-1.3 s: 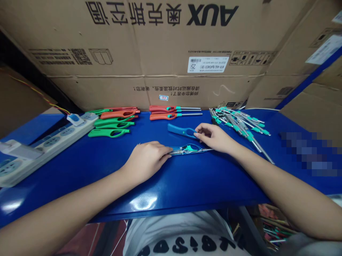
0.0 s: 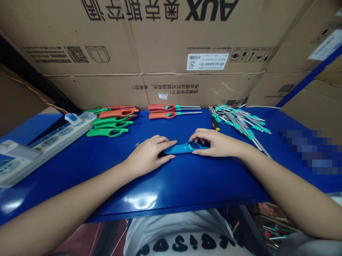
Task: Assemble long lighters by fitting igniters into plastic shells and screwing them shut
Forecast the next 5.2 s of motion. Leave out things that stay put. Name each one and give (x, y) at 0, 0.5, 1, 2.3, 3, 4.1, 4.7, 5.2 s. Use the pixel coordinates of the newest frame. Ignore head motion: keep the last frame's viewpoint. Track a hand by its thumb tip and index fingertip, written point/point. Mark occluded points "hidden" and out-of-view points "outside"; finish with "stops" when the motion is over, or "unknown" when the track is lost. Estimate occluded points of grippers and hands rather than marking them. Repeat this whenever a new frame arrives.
left hand: (174, 156)/(179, 143) (174, 154)/(176, 144) (175, 154)/(176, 144) (173, 156)/(175, 145) (172, 150)/(172, 145) (178, 157)/(175, 151) (177, 155)/(177, 151) (176, 155)/(175, 148)
right hand: (195, 153)/(191, 144) (194, 152)/(187, 144) (194, 152)/(188, 144) (194, 154)/(187, 144) (192, 149)/(188, 145) (192, 150)/(182, 145) (187, 151)/(178, 148) (188, 150)/(184, 147)

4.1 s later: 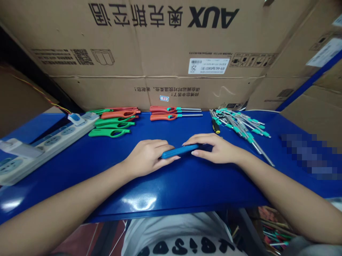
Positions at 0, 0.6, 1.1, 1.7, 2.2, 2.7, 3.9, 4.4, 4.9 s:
blue lighter body with igniter and metal tube: (183, 151) (181, 152) (179, 152) (176, 141) (179, 150) (179, 150) (183, 154) (187, 156) (187, 162)
blue plastic shell half: (181, 149) (180, 150) (178, 150) (174, 141) (177, 149) (178, 149) (180, 153) (185, 156) (186, 162)
black and yellow screwdriver: (216, 127) (216, 127) (216, 127) (216, 127) (216, 127) (216, 127) hidden (219, 119) (172, 146)
left hand: (178, 158)/(176, 153) (178, 157)/(178, 152) (176, 156)/(176, 150) (170, 147)/(168, 143) (175, 154)/(174, 150) (176, 154)/(176, 155) (173, 161)/(173, 152) (174, 165)/(179, 157) (181, 174)/(185, 168)
right hand: (192, 152)/(183, 147) (188, 153)/(179, 149) (188, 151)/(185, 148) (207, 134)/(204, 132) (191, 150)/(188, 148) (190, 150)/(188, 148) (200, 133)/(209, 134) (216, 118)/(213, 116) (179, 150)/(172, 142)

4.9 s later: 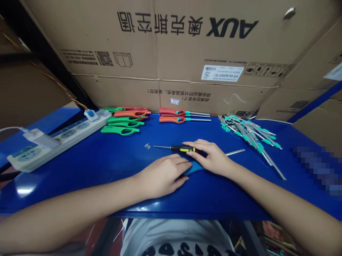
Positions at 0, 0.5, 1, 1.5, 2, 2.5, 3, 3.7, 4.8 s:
blue lighter body with igniter and metal tube: (196, 166) (196, 167) (204, 163) stops
blue plastic shell half: (194, 166) (195, 166) (201, 161) stops
black and yellow screwdriver: (182, 149) (182, 147) (215, 129) (216, 130) (216, 133) (218, 132) (216, 134) (216, 133) (203, 138)
small screw: hidden hidden (182, 142) (184, 146) (187, 150) (186, 150) (186, 152) (187, 152) (190, 164)
left hand: (188, 178)/(193, 172) (189, 178)/(193, 169) (189, 164)/(191, 154) (187, 154)/(189, 151) (189, 154)/(189, 151) (187, 148)/(187, 153) (189, 156)/(190, 154) (189, 155)/(189, 156) (191, 171)/(191, 171)
right hand: (188, 153)/(181, 145) (189, 150)/(183, 143) (223, 120)/(223, 127) (226, 122)/(224, 128) (224, 124)/(220, 128) (226, 123)/(221, 127) (224, 124)/(218, 127) (224, 124)/(220, 127) (195, 139)/(191, 122)

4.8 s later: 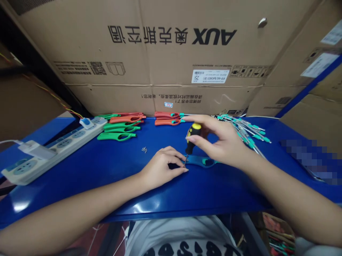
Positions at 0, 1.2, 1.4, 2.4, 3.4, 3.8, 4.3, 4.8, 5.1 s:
blue lighter body with igniter and metal tube: (200, 161) (191, 160) (191, 160) (191, 165) (193, 164) (195, 164) stops
blue plastic shell half: (198, 160) (189, 159) (189, 159) (190, 164) (192, 164) (193, 164) stops
small screw: (185, 163) (185, 156) (185, 156) (186, 160) (187, 160) (188, 160) (188, 160) hidden hidden
left hand: (188, 170)/(187, 170) (182, 164)/(187, 156) (183, 164)/(187, 156) (186, 171)/(186, 163) (186, 171)/(188, 163) (187, 171)/(188, 166) (187, 172)/(190, 164) stops
right hand: (188, 140)/(183, 124) (187, 143)/(189, 119) (187, 144)/(188, 120) (189, 150)/(182, 125) (191, 143)/(181, 122) (196, 138)/(183, 117) (192, 140)/(181, 123) (189, 141)/(187, 126) (195, 136)/(184, 115)

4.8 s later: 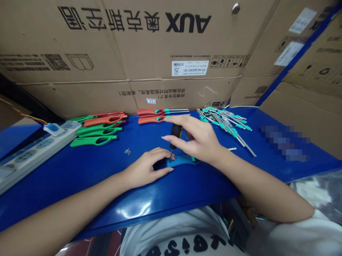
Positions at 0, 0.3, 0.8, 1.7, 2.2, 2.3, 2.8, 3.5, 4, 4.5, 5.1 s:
black and yellow screwdriver: (175, 136) (171, 135) (171, 141) (171, 138) (175, 139) (178, 141) (172, 142) (175, 138) (178, 136) (177, 137) (171, 138)
right hand: (167, 139)/(165, 123) (174, 132)/(160, 111) (170, 143)/(158, 128) (169, 141)/(158, 126) (167, 146)/(165, 132) (169, 147)/(165, 133) (173, 142)/(159, 129) (168, 144)/(165, 132) (167, 144)/(167, 128) (166, 144)/(166, 128) (176, 132)/(158, 121)

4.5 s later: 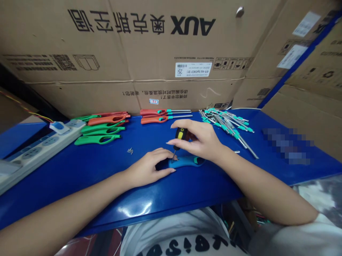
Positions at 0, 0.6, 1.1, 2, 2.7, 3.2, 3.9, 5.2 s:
black and yellow screwdriver: (181, 137) (175, 138) (176, 138) (180, 142) (173, 141) (175, 143) (174, 137) (174, 143)
right hand: (170, 143)/(169, 128) (180, 133)/(162, 121) (179, 133)/(166, 122) (171, 145)/(170, 135) (181, 136)/(160, 128) (177, 141)/(163, 133) (177, 132)/(161, 123) (181, 138)/(161, 133)

